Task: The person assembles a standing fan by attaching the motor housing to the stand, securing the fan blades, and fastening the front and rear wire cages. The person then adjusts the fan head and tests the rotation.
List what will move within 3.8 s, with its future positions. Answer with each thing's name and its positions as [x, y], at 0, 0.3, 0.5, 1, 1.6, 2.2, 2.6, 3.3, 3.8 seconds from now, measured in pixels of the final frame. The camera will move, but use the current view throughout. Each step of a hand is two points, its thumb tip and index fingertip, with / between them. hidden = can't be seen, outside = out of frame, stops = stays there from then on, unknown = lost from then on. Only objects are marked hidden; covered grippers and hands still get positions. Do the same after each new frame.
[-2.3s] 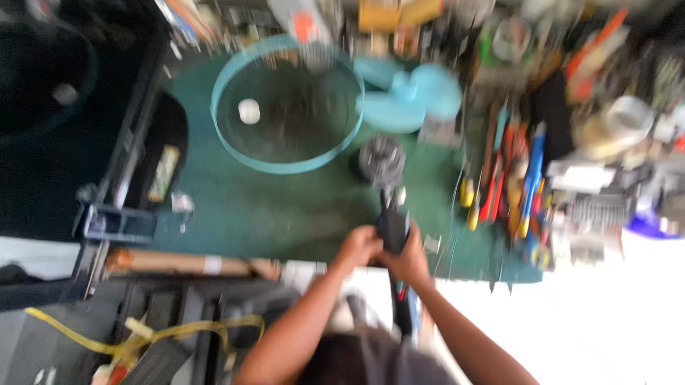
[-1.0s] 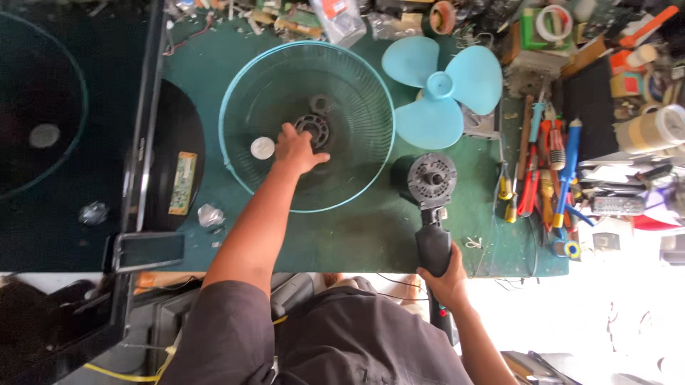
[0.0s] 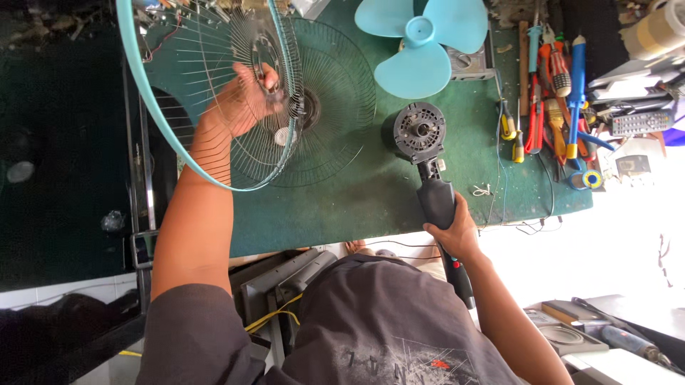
blue-rimmed wire fan cage: [241, 80] [246, 72] [221, 44] [240, 78] [436, 89] [431, 135] [426, 137] [424, 130] [425, 131]
left hand: [234, 63]/[264, 87] [245, 51]/[274, 76] [203, 29]/[251, 59] [203, 54]/[257, 64] [460, 142]/[423, 121] [443, 165]/[419, 157] [441, 166]/[413, 161] [449, 145]/[414, 157] [447, 145]/[408, 135]
right hand: [427, 226]/[453, 194] [428, 225]/[454, 193] [429, 226]/[454, 193] [428, 227]/[457, 192] [425, 222]/[454, 189] [422, 233]/[449, 197] [430, 240]/[446, 198] [427, 241]/[443, 203] [425, 242]/[441, 202]

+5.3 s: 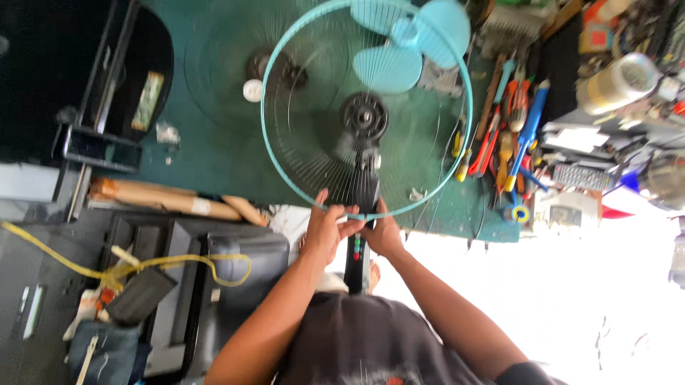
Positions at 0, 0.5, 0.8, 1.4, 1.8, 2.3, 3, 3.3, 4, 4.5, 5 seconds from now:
black fan motor and stand column: [364, 192] [362, 192] [354, 194] [354, 192] [356, 190] [356, 187] [355, 183] [354, 181] [355, 187] stops
left hand: [341, 206]/[326, 192] [343, 208]/[326, 190] [332, 206]/[317, 190] [319, 195]/[306, 181] [325, 197]/[313, 183] [339, 203]/[331, 189] [335, 197]/[338, 194] [320, 187]/[330, 188] [334, 200]/[339, 196] [339, 201]/[342, 196] [333, 202]/[334, 189]
right hand: [354, 223]/[376, 194] [353, 227]/[376, 201] [466, 169]/[481, 164] [373, 158]/[382, 99] [376, 158]/[388, 100] [380, 152]/[388, 93] [379, 145]/[383, 90] [377, 141]/[383, 90] [383, 147]/[385, 102] [382, 146]/[387, 102] [380, 152]/[389, 110]

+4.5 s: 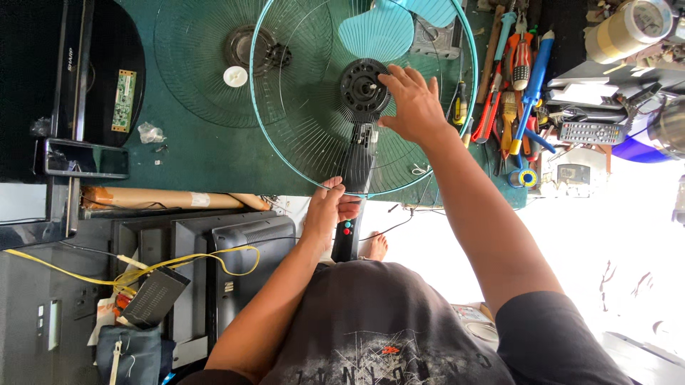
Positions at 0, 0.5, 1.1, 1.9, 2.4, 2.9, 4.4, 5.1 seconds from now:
blue-rimmed wire fan cage: [365, 86] [367, 85] [369, 87] [370, 86] [364, 86] [347, 74] [352, 86] [344, 89]
left hand: [340, 187]/[343, 181] [334, 188]/[333, 174] [331, 189]/[331, 175] [358, 209]/[324, 179] [362, 232]/[340, 205] [378, 230]/[345, 204] [312, 179]/[283, 167] [306, 180]/[277, 169]
right hand: [380, 124]/[380, 75] [378, 130]/[384, 84] [373, 132]/[380, 81] [372, 126]/[379, 79] [361, 116]/[386, 71] [431, 121]/[448, 123] [351, 200]/[361, 193] [354, 202]/[361, 200]

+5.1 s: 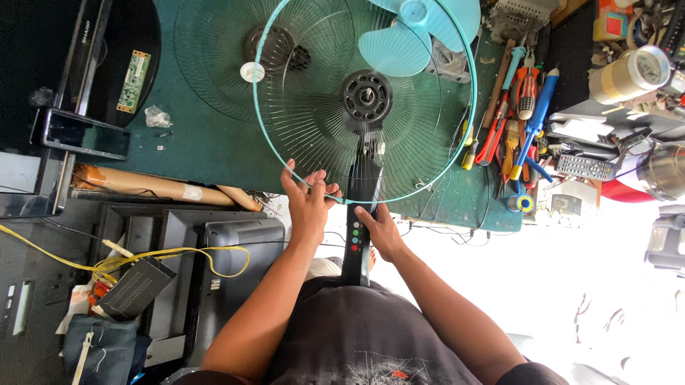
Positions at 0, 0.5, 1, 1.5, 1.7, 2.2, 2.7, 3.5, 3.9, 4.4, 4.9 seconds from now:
black fan motor and stand column: [365, 183] [366, 182] [368, 183] [369, 180] [368, 181] [382, 177] [393, 171] stops
dark plastic lock nut: [299, 58] [299, 58] [299, 58] [299, 58] [299, 58] [299, 58] [299, 58] [295, 56] outside [363, 86] [371, 86]
left hand: [318, 180]/[289, 166] [333, 184]/[300, 172] [338, 183]/[308, 168] [344, 181]/[310, 170] [340, 179]/[307, 169] [346, 170]/[317, 162] [345, 179]/[308, 160] [297, 77]/[297, 62] [178, 1]/outside [362, 77]/[368, 78] [355, 115]/[370, 63]
right hand: [359, 209]/[365, 207] [359, 208]/[364, 203] [361, 209]/[367, 201] [359, 208]/[366, 200] [361, 207]/[366, 203] [379, 199]/[388, 205] [392, 197]/[401, 200] [401, 201]/[410, 205] [388, 201]/[397, 192] [390, 206]/[397, 197] [388, 197]/[395, 187]

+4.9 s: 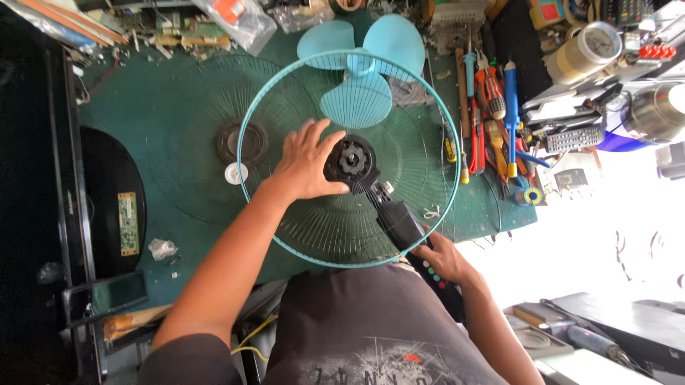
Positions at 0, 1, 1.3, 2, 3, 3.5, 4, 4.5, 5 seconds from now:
right hand: [404, 247]/[406, 230] [409, 168]/[425, 143] [374, 185]/[375, 146] [352, 180]/[342, 148] [352, 182]/[349, 148] [353, 148]/[355, 160] [370, 141]/[357, 148] [366, 147]/[360, 140] [344, 178]/[355, 147]

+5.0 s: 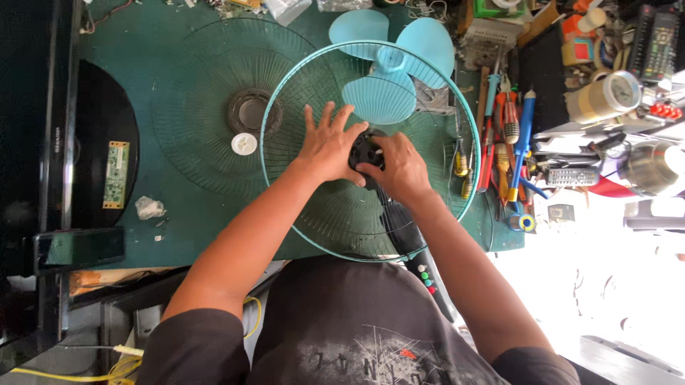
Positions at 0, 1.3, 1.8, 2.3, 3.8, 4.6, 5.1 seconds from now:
left hand: [361, 186]/[363, 125] [361, 186]/[365, 126] [361, 188]/[366, 127] [356, 184]/[361, 123] [377, 199]/[373, 130] [377, 196]/[371, 127] [378, 194]/[372, 126]
right hand: [359, 169]/[376, 140] [369, 174]/[371, 140] [362, 173]/[391, 141] [352, 165]/[386, 160] [382, 171]/[387, 144] [382, 173]/[387, 146] [373, 172]/[394, 148]

